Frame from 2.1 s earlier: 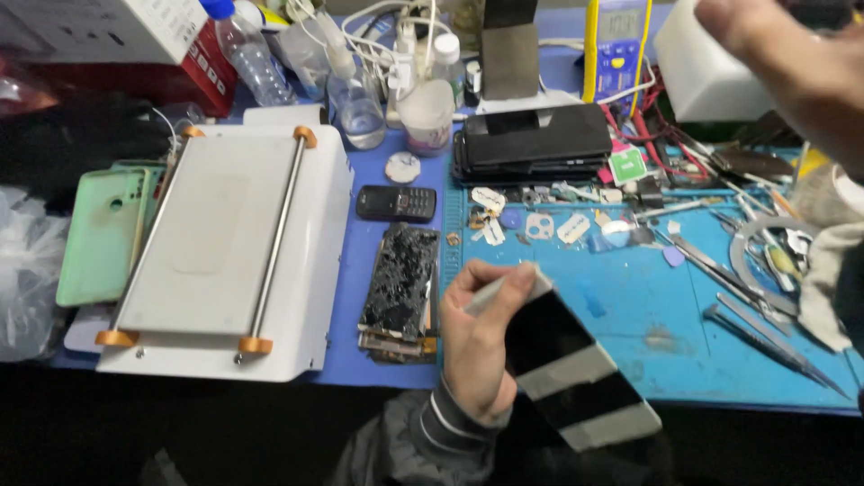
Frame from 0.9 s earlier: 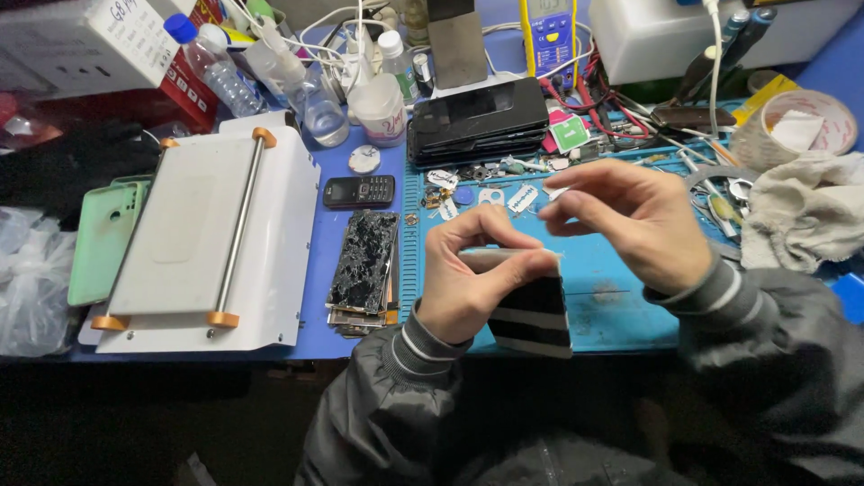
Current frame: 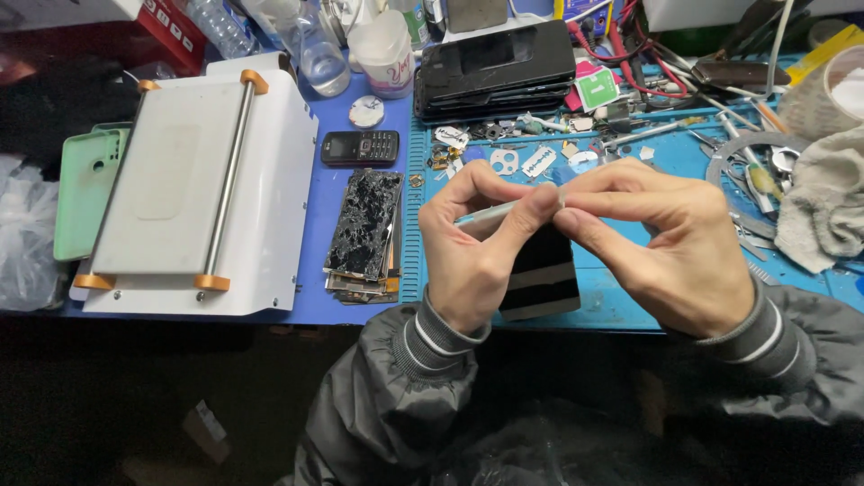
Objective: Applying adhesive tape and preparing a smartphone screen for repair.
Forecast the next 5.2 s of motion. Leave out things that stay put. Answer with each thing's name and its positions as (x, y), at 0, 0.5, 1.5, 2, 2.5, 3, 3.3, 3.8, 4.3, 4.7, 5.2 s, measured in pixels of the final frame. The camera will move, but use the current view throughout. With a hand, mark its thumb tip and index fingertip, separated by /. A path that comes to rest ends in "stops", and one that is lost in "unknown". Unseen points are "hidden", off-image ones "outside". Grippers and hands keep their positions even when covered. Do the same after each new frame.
smartphone with tape strips across its screen: (535, 262) (551, 273) (553, 259) (556, 273) (557, 285) (557, 292) (583, 272) (522, 221) (523, 236) (520, 232) (524, 248)
small piece of white tape: (560, 200) (561, 205) (563, 215) (555, 234) hidden hidden hidden hidden hidden hidden hidden
left hand: (551, 203)/(524, 212) (566, 212)/(534, 236) (489, 212)/(554, 204) (533, 215)/(546, 258) (504, 230)/(554, 162) (530, 252)/(572, 158) (511, 237)/(527, 157) (514, 210)/(501, 174) (542, 217)/(473, 171) (529, 214)/(479, 170) (535, 227)/(481, 183)
right hand: (567, 227)/(556, 209) (591, 217)/(595, 218) (608, 230)/(625, 200) (593, 243)/(564, 217) (594, 261)/(516, 233) (608, 275)/(534, 235) (625, 247)/(590, 205) (592, 305)/(617, 259) (588, 292)/(594, 295) (580, 264)/(585, 285) (570, 239)/(575, 281)

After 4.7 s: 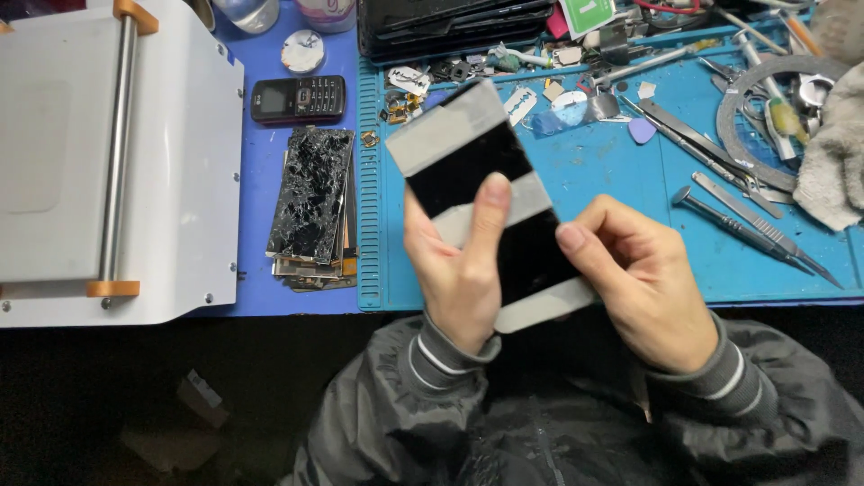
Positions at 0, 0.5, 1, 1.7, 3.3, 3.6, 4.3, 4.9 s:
smartphone with tape strips across its screen: (494, 205) (499, 225) (511, 227) (483, 207) (543, 196) (542, 199) (545, 196) (546, 192)
left hand: (501, 188)/(435, 128) (509, 205)/(441, 146) (517, 201)/(447, 131) (471, 169)/(419, 115) outside outside outside outside
right hand: (568, 237)/(575, 263) (557, 208)/(563, 257) (560, 192)/(584, 252) (549, 230)/(546, 240) (596, 208)/(573, 192) (596, 210)/(573, 194) (592, 206)/(570, 191) (593, 204)/(571, 188)

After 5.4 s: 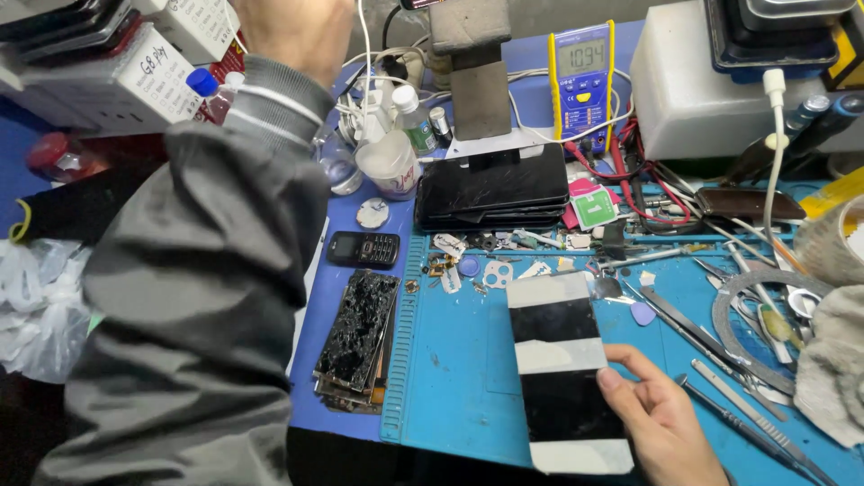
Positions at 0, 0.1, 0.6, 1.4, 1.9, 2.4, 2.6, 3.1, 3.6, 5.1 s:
smartphone with tape strips across its screen: (564, 370) (567, 365) (518, 429) (519, 440) (479, 405) (484, 413) (511, 440) (491, 427) (491, 421) (508, 428)
right hand: (605, 378)/(582, 359) (608, 376)/(585, 356) (572, 445)/(551, 405) (575, 423)/(590, 483) (559, 462)/(541, 437) (556, 443)/(552, 441) (561, 410)/(567, 462) (557, 440)/(561, 459) (559, 468)/(548, 440) (568, 460)/(551, 437)

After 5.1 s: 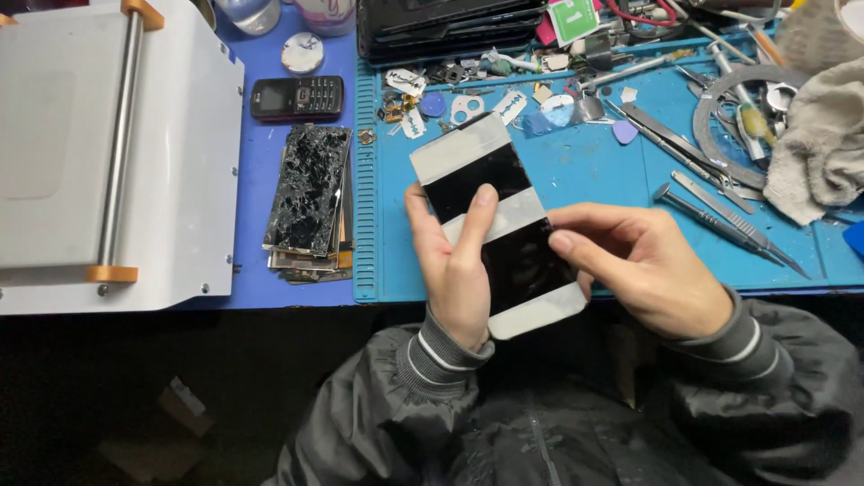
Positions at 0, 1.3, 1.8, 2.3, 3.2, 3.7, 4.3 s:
smartphone with tape strips across its screen: (498, 225) (508, 220) (524, 230) (530, 231) (522, 256) (524, 272) (526, 273)
left hand: (486, 198)/(452, 159) (499, 194)/(469, 166) (510, 197)/(479, 166) (518, 201)/(480, 162) (497, 178)/(493, 165) (509, 197)/(501, 201) (504, 194)/(495, 205)
right hand: (562, 247)/(541, 233) (572, 232)/(572, 257) (574, 207)/(591, 262) (579, 196)/(582, 252) (575, 245)/(560, 228) (557, 218)/(561, 239) (558, 226)/(555, 237)

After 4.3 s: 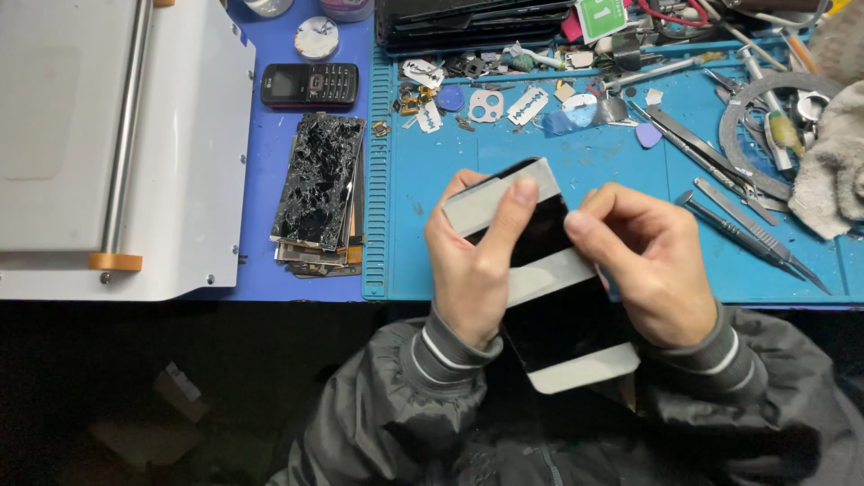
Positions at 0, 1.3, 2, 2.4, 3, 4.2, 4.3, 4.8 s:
smartphone with tape strips across its screen: (541, 275) (551, 284) (521, 266) (516, 268) (551, 292) (544, 304) (543, 309) (546, 335)
left hand: (525, 194)/(514, 205) (539, 202)/(519, 209) (512, 183)/(497, 193) (501, 186)/(488, 194) (530, 208)/(515, 220) (569, 241)/(536, 242) (582, 256)/(547, 250) (605, 305)/(561, 286)
right hand: (576, 229)/(572, 240) (596, 200)/(583, 236) (568, 261)/(544, 223) (560, 252)/(545, 229) (572, 201)/(580, 237) (628, 200)/(605, 248) (661, 208)/(592, 203) (606, 265)/(654, 294)

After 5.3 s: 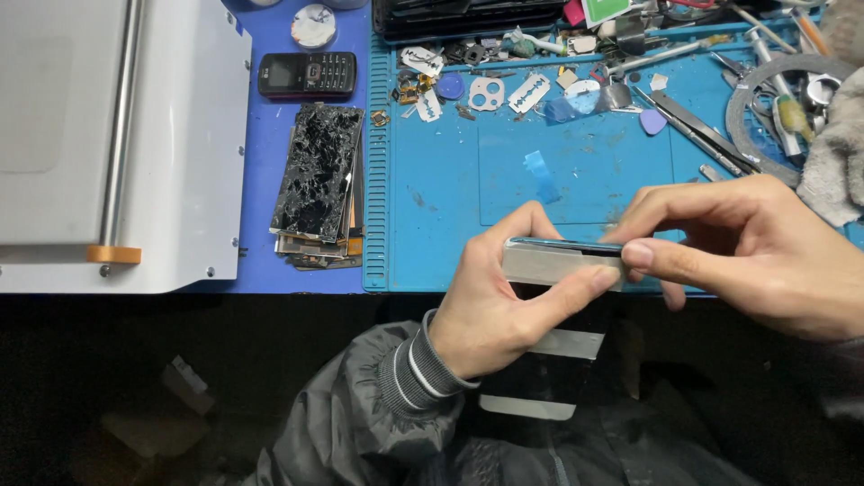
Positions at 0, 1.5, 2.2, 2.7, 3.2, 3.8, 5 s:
smartphone with tape strips across its screen: (548, 327) (546, 313) (549, 316) (552, 318) (555, 314) (568, 301) (599, 161)
left hand: (599, 282)/(555, 274) (608, 270)/(565, 261) (609, 275)/(563, 267) (603, 264)/(548, 268) (615, 269)/(557, 266) (619, 302)/(555, 282) (655, 166)/(599, 130)
right hand: (633, 261)/(620, 268) (599, 246)/(614, 258) (583, 243)/(613, 258) (644, 255)/(612, 253) (646, 260)/(627, 247) (664, 280)/(640, 279) (685, 143)/(683, 104)

